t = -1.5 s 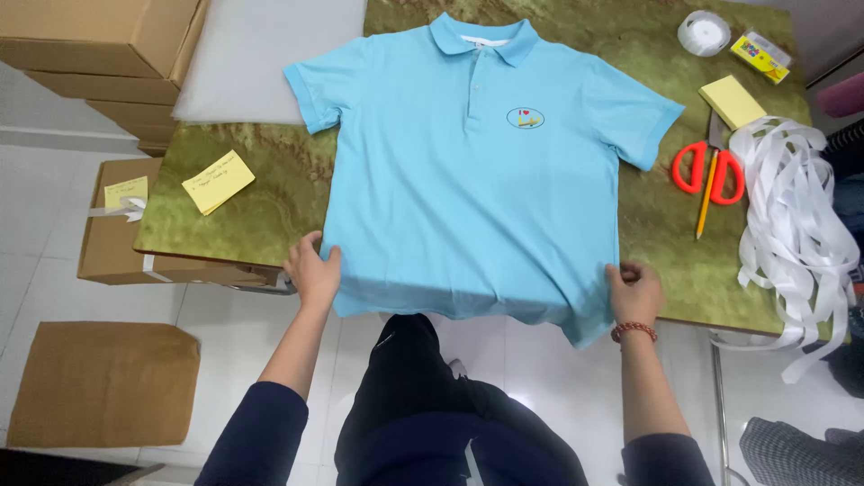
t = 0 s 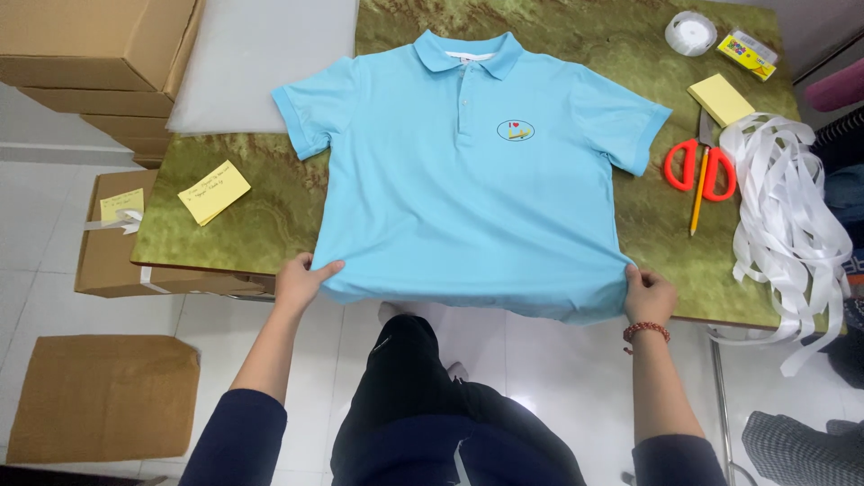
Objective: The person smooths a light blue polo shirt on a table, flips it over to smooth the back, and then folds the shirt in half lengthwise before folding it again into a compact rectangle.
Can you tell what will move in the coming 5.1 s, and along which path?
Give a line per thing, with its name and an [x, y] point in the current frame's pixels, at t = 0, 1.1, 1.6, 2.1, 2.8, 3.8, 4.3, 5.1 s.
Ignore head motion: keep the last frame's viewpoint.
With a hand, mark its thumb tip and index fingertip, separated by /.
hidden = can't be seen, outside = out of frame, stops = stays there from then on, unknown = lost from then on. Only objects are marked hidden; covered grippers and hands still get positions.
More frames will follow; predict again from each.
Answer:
light blue polo shirt: [467, 186] [470, 196] [468, 211] [469, 209] [468, 208] [473, 208] [471, 214] [472, 221]
left hand: [341, 266]/[322, 268] [330, 272]/[328, 277] [310, 279]/[306, 281] [324, 267]/[313, 265] [322, 233]/[327, 251] [343, 241]/[330, 240] [342, 231]/[331, 242] [323, 252]/[328, 265]
right hand: [627, 265]/[630, 271] [619, 301]/[622, 304] [623, 311]/[628, 317] [620, 293]/[627, 296] [605, 251]/[618, 251] [631, 238]/[637, 239] [635, 248]/[640, 245] [624, 284]/[637, 288]

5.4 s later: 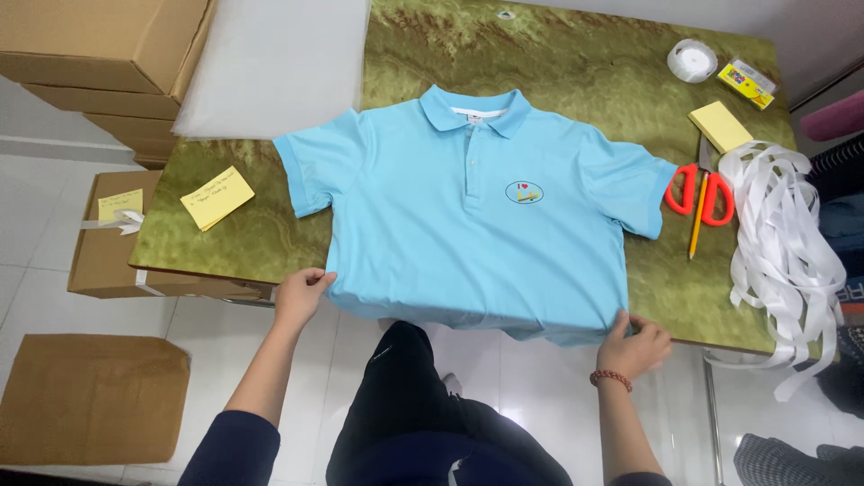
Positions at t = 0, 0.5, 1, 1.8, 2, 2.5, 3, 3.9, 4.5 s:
light blue polo shirt: [474, 239] [471, 242] [470, 246] [466, 250] [467, 250] [467, 250] [466, 252] [467, 245] [484, 212]
left hand: [335, 274]/[329, 278] [325, 265]/[326, 269] [317, 262]/[318, 266] [319, 271]/[311, 276] [325, 273]/[306, 267] [326, 272]/[326, 243] [331, 264]/[331, 230] [365, 236]/[349, 213] [383, 197]/[363, 176]
right hand: [623, 312]/[633, 322] [626, 314]/[625, 316] [636, 321]/[632, 324] [616, 321]/[625, 325] [615, 322]/[630, 310] [588, 287]/[595, 265] [585, 262]/[601, 249] [564, 243]/[579, 227] [574, 196]/[596, 182]

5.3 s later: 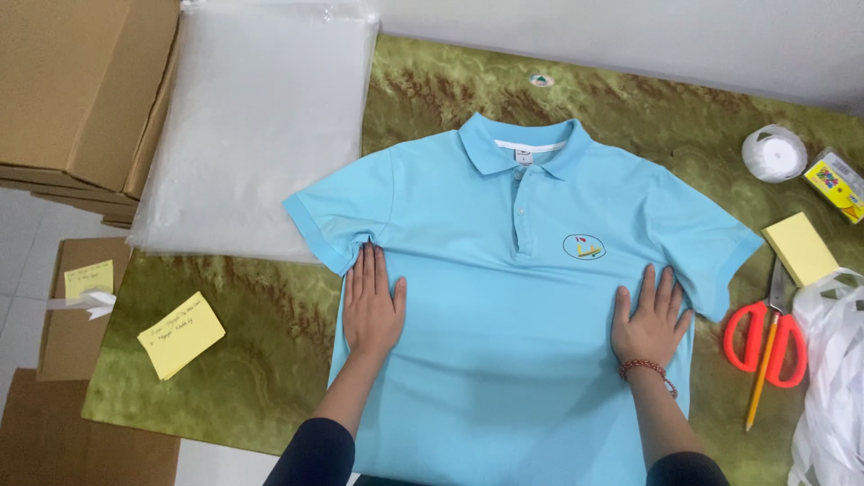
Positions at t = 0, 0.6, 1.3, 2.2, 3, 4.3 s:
left hand: [402, 279]/[379, 249] [426, 243]/[430, 221] [481, 164]/[470, 134] [401, 334]/[385, 303] [397, 271]/[380, 243] [342, 374]/[330, 339]
right hand: [622, 288]/[649, 268] [617, 231]/[626, 210] [583, 164]/[594, 143] [411, 198]/[410, 170] [410, 177]/[424, 148] [390, 360]/[368, 331]

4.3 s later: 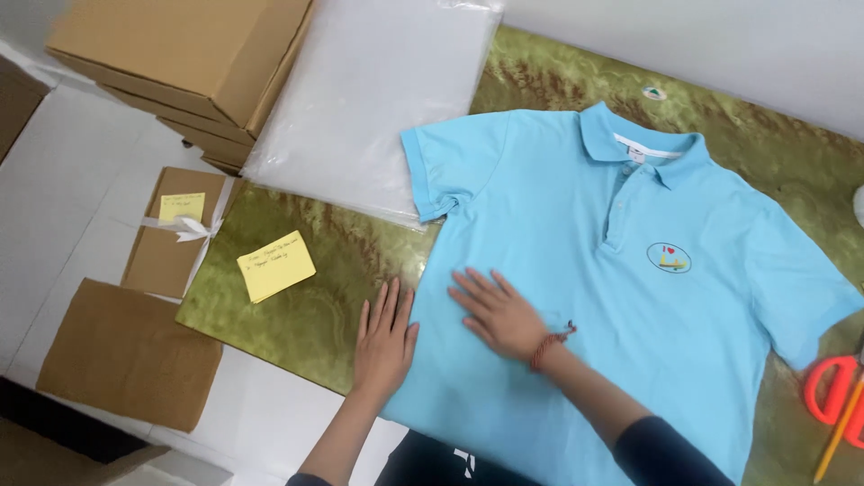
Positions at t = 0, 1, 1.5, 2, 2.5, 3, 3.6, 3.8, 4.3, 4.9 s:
left hand: [417, 324]/[411, 289] [387, 371]/[380, 342] [379, 376]/[374, 346] [484, 419]/[463, 381] [486, 416]/[457, 379] [609, 465]/[595, 417] [617, 472]/[619, 431] [616, 472]/[621, 424] [593, 481]/[634, 417] [590, 368]/[602, 323]
right hand: [464, 321]/[448, 289] [448, 321]/[444, 284] [438, 472]/[418, 440] outside outside outside [705, 361]/[740, 344] [684, 374]/[709, 342] [690, 368]/[706, 338] [617, 353]/[630, 317]

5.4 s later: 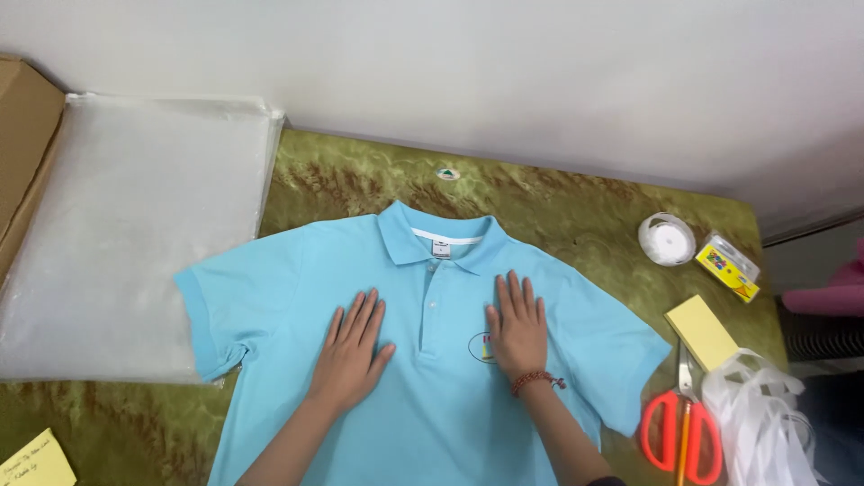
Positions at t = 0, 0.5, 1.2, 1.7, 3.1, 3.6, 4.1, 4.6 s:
left hand: [392, 345]/[383, 301] [408, 272]/[401, 249] [435, 343]/[429, 304] [426, 344]/[414, 306] outside outside outside [261, 472]/[244, 427]
right hand: [489, 308]/[499, 277] [498, 257]/[504, 235] [443, 337]/[445, 302] [432, 350]/[444, 312] outside outside outside/[531, 484] [488, 475]/[489, 434]

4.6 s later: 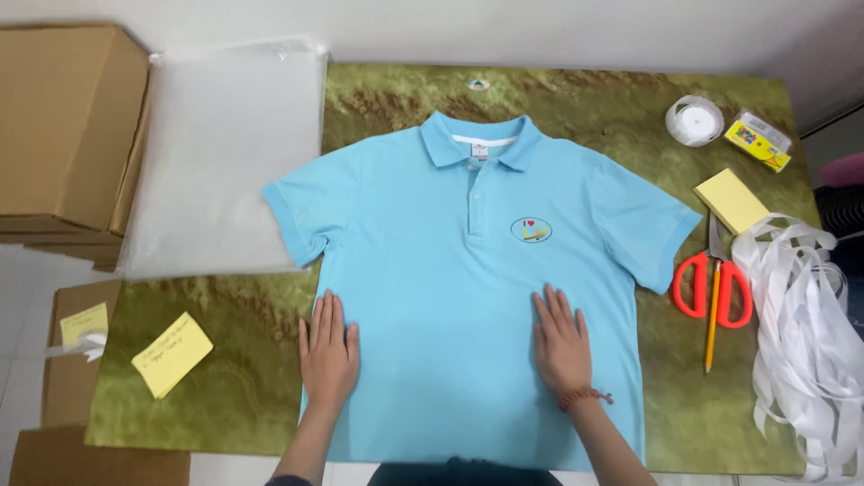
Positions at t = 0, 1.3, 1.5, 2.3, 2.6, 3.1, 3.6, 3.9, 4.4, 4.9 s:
left hand: [353, 327]/[335, 296] [464, 287]/[443, 257] [465, 289]/[442, 258] [471, 288]/[444, 256] [472, 290]/[446, 257] [471, 290]/[446, 261] [341, 270]/[334, 241] [335, 270]/[338, 244] [352, 201]/[357, 177] [347, 186]/[335, 157]
right hand: [537, 327]/[535, 295] [618, 203]/[618, 176] [601, 210]/[591, 187] [633, 186]/[637, 162] [603, 217]/[598, 188] [546, 210]/[556, 177] [386, 239]/[394, 214] stops

